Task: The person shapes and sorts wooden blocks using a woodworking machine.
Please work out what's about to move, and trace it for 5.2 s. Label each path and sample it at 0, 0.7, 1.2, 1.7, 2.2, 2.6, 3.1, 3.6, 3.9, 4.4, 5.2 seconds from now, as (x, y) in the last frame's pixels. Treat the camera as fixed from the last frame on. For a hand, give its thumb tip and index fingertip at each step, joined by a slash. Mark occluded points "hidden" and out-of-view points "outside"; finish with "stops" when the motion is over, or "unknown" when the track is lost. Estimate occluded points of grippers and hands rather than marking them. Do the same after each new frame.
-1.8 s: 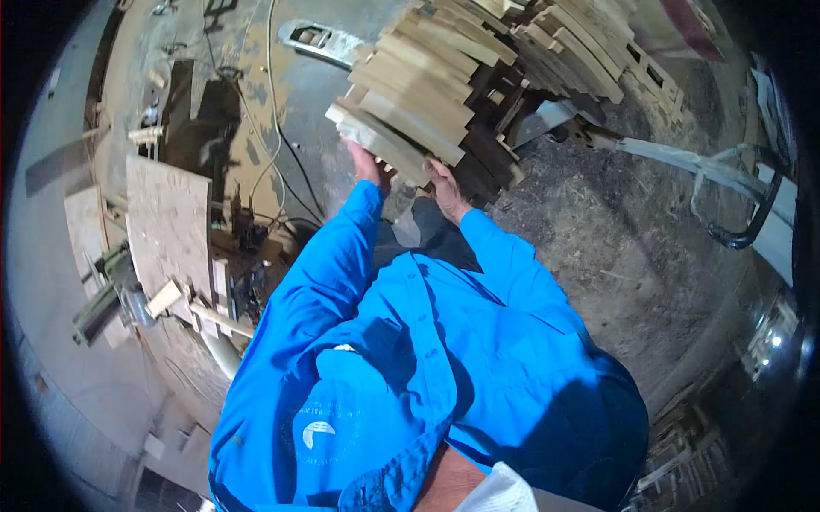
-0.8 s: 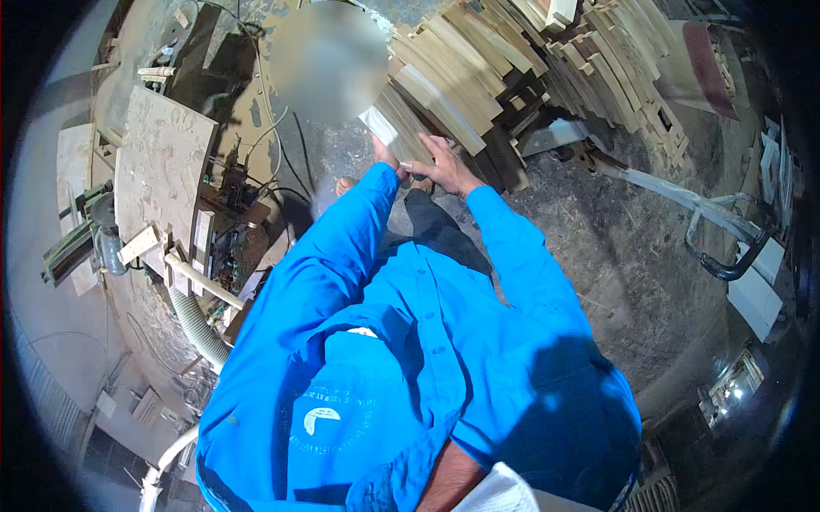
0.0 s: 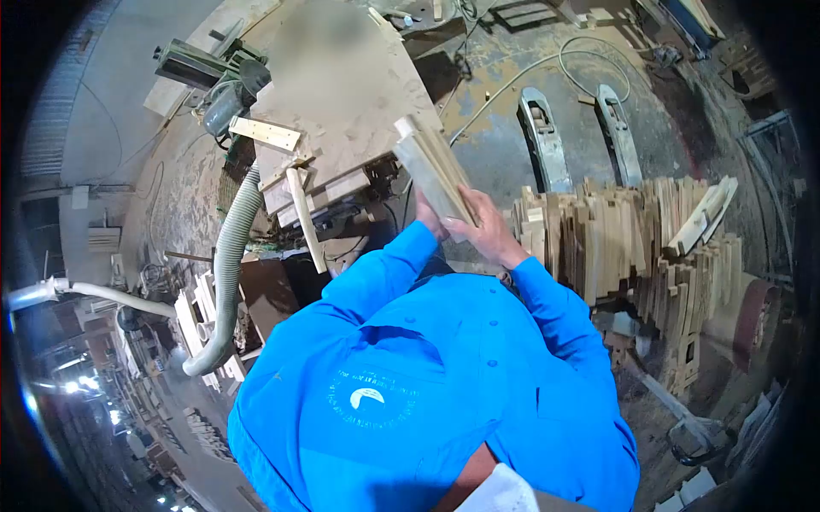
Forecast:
bundle of pale wooden blocks: (433, 169) (347, 82) (353, 85) (351, 81) (366, 74) (356, 86) (348, 85) (354, 58) stops
left hand: (419, 173)/(453, 170) (346, 106)/(322, 108) (353, 107)/(324, 99) (347, 90)/(332, 74) (371, 90)/(384, 79) (350, 87)/(349, 74) (356, 125)/(333, 99) (359, 90)/(337, 67) (351, 111)/(333, 89) (527, 213)/(532, 189) unknown
right hand: (450, 226)/(467, 188) (365, 82)/(374, 97) (374, 66)/(381, 74) (392, 72)/(407, 61) (397, 87)/(406, 84) (371, 96)/(383, 89) (357, 115)/(378, 83) (361, 80)/(383, 59) (421, 162)/(449, 146) (579, 333)/(563, 325) (597, 295)/(585, 282)

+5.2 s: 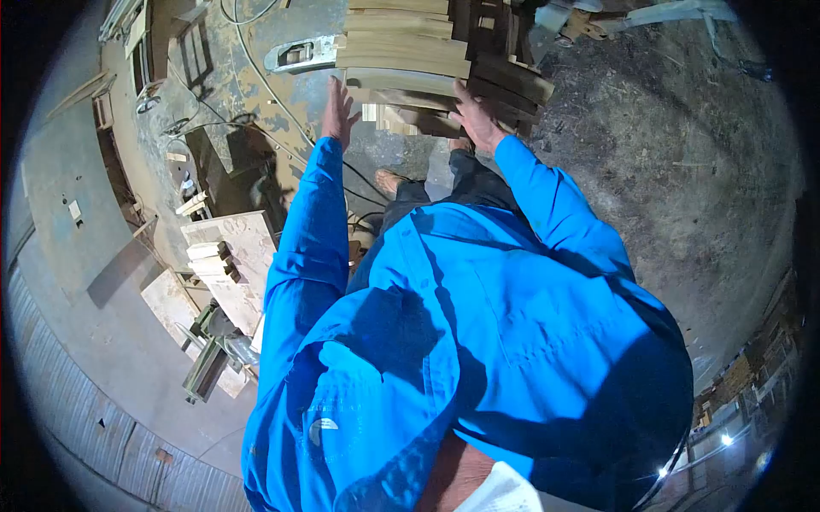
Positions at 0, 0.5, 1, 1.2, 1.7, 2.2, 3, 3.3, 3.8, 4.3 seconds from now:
bundle of wooden slats: (401, 90) (405, 86) (388, 113) (336, 156) (234, 281) (243, 299) (240, 302) (243, 298) (242, 297) (239, 308)
right hand: (460, 82)/(453, 78) (433, 91)/(434, 90) (417, 125)/(418, 122) (380, 149)/(380, 145) (243, 283)/(233, 248) (259, 296)/(239, 265) (273, 278)/(243, 275) (271, 286)/(245, 288) (273, 274)/(248, 278) (268, 291)/(238, 286)

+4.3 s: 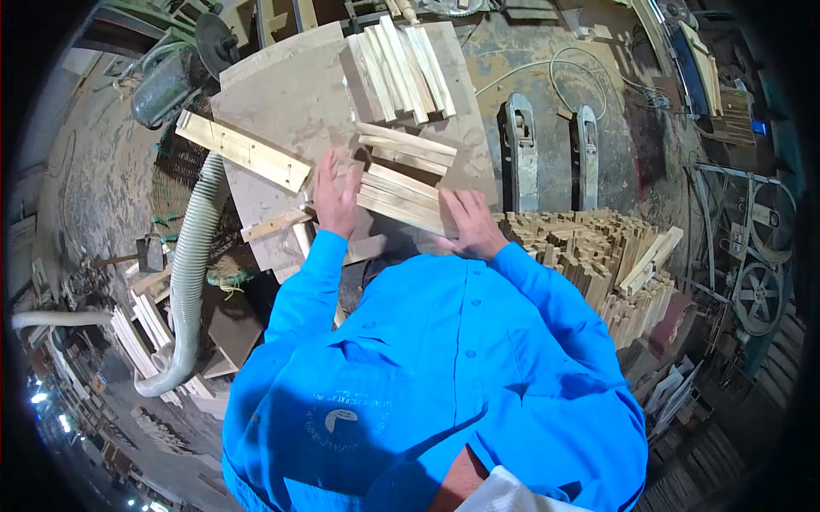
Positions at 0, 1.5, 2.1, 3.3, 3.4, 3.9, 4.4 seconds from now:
bundle of wooden slats: (404, 183) (409, 159) (343, 85) hidden hidden hidden hidden
left hand: (356, 170)/(332, 150) (398, 180)/(407, 143) (341, 94)/(329, 82) (474, 280)/(483, 263) (474, 282)/(481, 264) (477, 292)/(479, 273) (480, 293)/(485, 274)
right hand: (438, 238)/(445, 188) (495, 209)/(510, 190) (513, 246)/(526, 233) (531, 337)/(545, 337) (530, 336)/(540, 336) (534, 337)/(545, 331) (527, 345)/(549, 339)

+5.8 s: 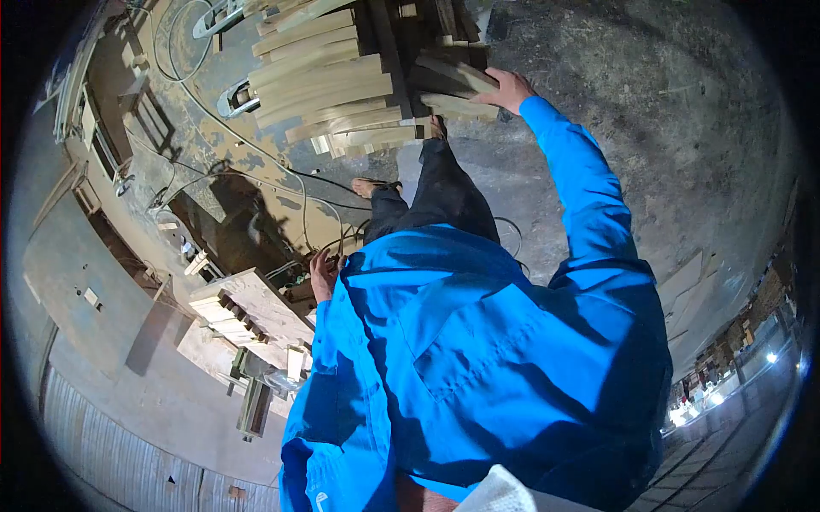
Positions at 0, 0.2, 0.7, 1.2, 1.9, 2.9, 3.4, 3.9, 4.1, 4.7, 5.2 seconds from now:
small bunch of wooden blocks: (455, 76) (452, 74) (446, 76) (449, 67) (275, 187) (267, 335) (243, 316) (238, 318) (221, 326) (245, 337) (245, 337)
left hand: (340, 257)/(325, 247) (341, 256)/(327, 249) (341, 260)/(327, 249) (336, 254)/(321, 241) (286, 228)/(282, 205) (252, 362)/(257, 353) (227, 328)/(235, 332) (235, 325)/(232, 330) (220, 330)/(217, 332) (346, 248)/(328, 236) (334, 273)/(323, 264)
right hand: (476, 100)/(487, 68) (472, 96)/(483, 61) (469, 98)/(475, 60) (471, 99)/(481, 60) (300, 258)/(291, 205) (270, 331)/(256, 307) (267, 331)/(256, 308) (304, 278)/(302, 248) (357, 237)/(364, 211) (503, 106)/(524, 89) (472, 89)/(487, 83)

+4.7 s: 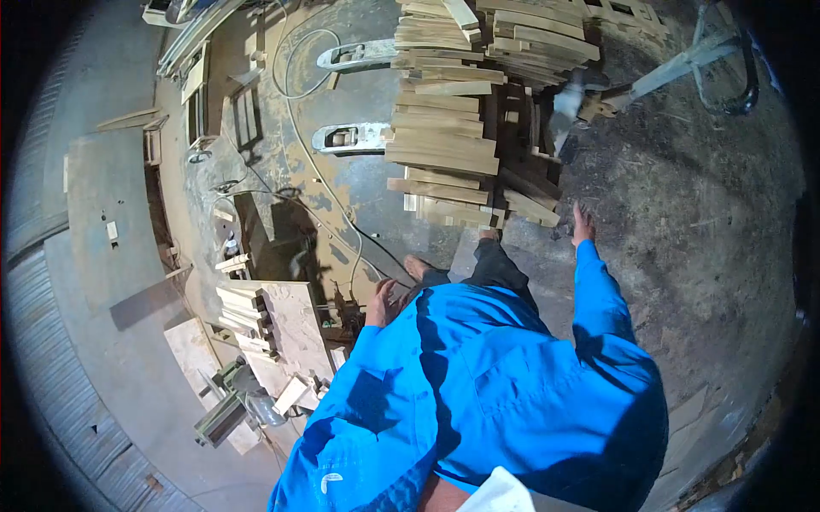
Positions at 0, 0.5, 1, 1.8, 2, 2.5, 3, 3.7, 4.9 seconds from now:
few short wooden blocks: (530, 187) (526, 189) (521, 192) (529, 180) (521, 183) (523, 183) (551, 192) (283, 321) (243, 338)
left hand: (406, 294)/(395, 279) (379, 318)/(371, 307) (388, 301)/(378, 291) unknown
right hand: (563, 217)/(582, 206) (542, 197)/(553, 196) (551, 197)/(555, 192) (526, 211)/(540, 174) (525, 201)/(535, 177) (524, 209)/(546, 174) (541, 201)/(560, 172) (302, 335)/(276, 289) (229, 316)/(220, 303)

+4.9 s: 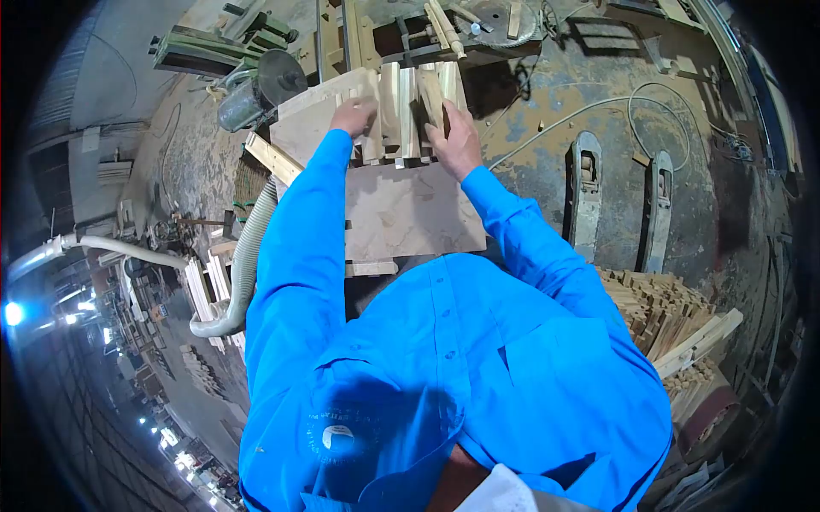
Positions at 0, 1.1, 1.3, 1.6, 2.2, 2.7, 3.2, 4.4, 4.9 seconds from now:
single pale wooden block: (454, 92) (449, 108) (457, 106) (371, 188) (284, 254) (289, 157) (275, 152) (270, 108) (271, 101)
plywood sliding saw table with fence and handle: (382, 179) (382, 179) (382, 179) (382, 179) (382, 179) (382, 179) (341, 185) (330, 140) (328, 132)
left hand: (377, 105)/(365, 106) (345, 236)/(337, 225) (339, 247)/(331, 235) (345, 251)/(353, 238) (295, 253)/(301, 244) (304, 261)/(289, 257) (333, 267)/(329, 277) (322, 215)/(318, 227) (318, 203)/(315, 217)
right hand: (429, 128)/(445, 101) (439, 111)/(458, 97) (449, 108)/(461, 100) (375, 193)/(372, 180) (312, 269)/(299, 250) (301, 169)/(302, 151) (288, 161)/(292, 151) (279, 117)/(285, 109) (281, 109)/(287, 102)

